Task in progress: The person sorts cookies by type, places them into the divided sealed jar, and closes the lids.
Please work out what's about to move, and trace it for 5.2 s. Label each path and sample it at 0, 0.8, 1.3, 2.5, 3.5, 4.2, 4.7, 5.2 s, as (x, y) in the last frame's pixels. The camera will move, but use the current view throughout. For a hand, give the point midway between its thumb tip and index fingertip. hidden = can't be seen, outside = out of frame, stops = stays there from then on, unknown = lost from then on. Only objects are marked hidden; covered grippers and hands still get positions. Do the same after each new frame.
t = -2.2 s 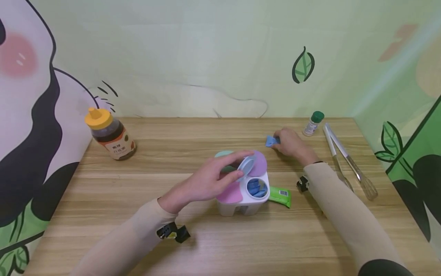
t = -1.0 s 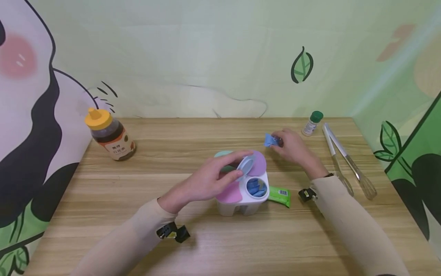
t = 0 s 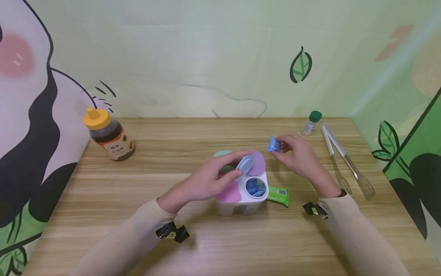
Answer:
blue cookie packet: (274, 146) (276, 153) (272, 161) (259, 176) (256, 184) (252, 186) stops
right hand: (267, 146) (269, 152) (266, 160) (252, 173) (249, 180) (249, 187) (250, 186) (248, 192)

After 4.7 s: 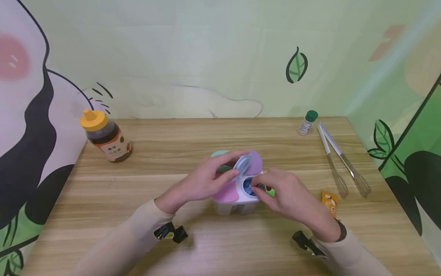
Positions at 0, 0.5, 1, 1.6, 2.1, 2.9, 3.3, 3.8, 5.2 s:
left hand: (241, 161) (241, 161) (241, 161) (241, 161) (242, 164) (246, 180) (248, 185) (248, 188) (247, 190)
right hand: (248, 185) (246, 192) (244, 195) (250, 189) (259, 174) (267, 168) (264, 176) (264, 180) (262, 185)

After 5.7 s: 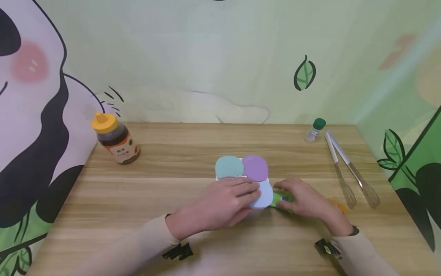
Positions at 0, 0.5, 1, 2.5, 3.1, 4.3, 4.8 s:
left hand: (251, 197) (250, 198) (246, 197) (224, 163) stops

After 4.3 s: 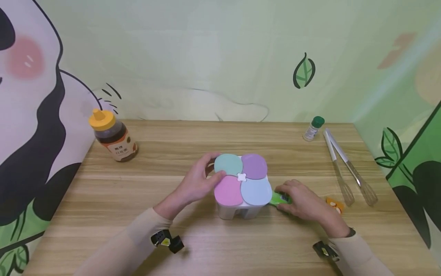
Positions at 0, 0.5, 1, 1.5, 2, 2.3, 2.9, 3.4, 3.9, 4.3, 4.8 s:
green cookie packet: (280, 199) (280, 199) (280, 199) (280, 199) (280, 199) (280, 199) (280, 199) (280, 199) (282, 198) (283, 195) (284, 186)
left hand: (222, 162) (222, 162) (222, 162) (223, 160) (230, 167) (234, 172) (234, 177) (232, 179) stops
right hand: (269, 194) (270, 194) (270, 195) (270, 194) (270, 195) (270, 195) (270, 195) (269, 195) (270, 195) (271, 192) (275, 184)

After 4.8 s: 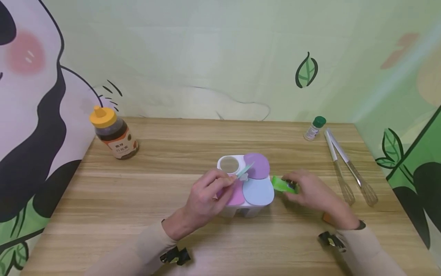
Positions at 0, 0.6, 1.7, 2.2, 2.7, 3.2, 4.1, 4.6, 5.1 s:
green cookie packet: (285, 186) (288, 171) (278, 151) (269, 146) (260, 145) (252, 145) (239, 143) (235, 150) (231, 154)
right hand: (276, 183) (280, 170) (272, 152) (264, 148) (255, 147) (247, 145) (233, 139) (230, 142) (226, 148)

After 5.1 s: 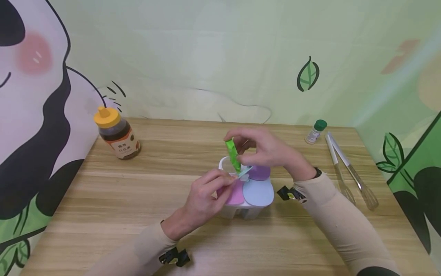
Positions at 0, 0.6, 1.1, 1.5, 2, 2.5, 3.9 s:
green cookie packet: (233, 155) (232, 158) (233, 161) (233, 162) (231, 161) (231, 165) hidden
right hand: (228, 149) (227, 153) (230, 160) (230, 162) (229, 161) (230, 164) (243, 149)

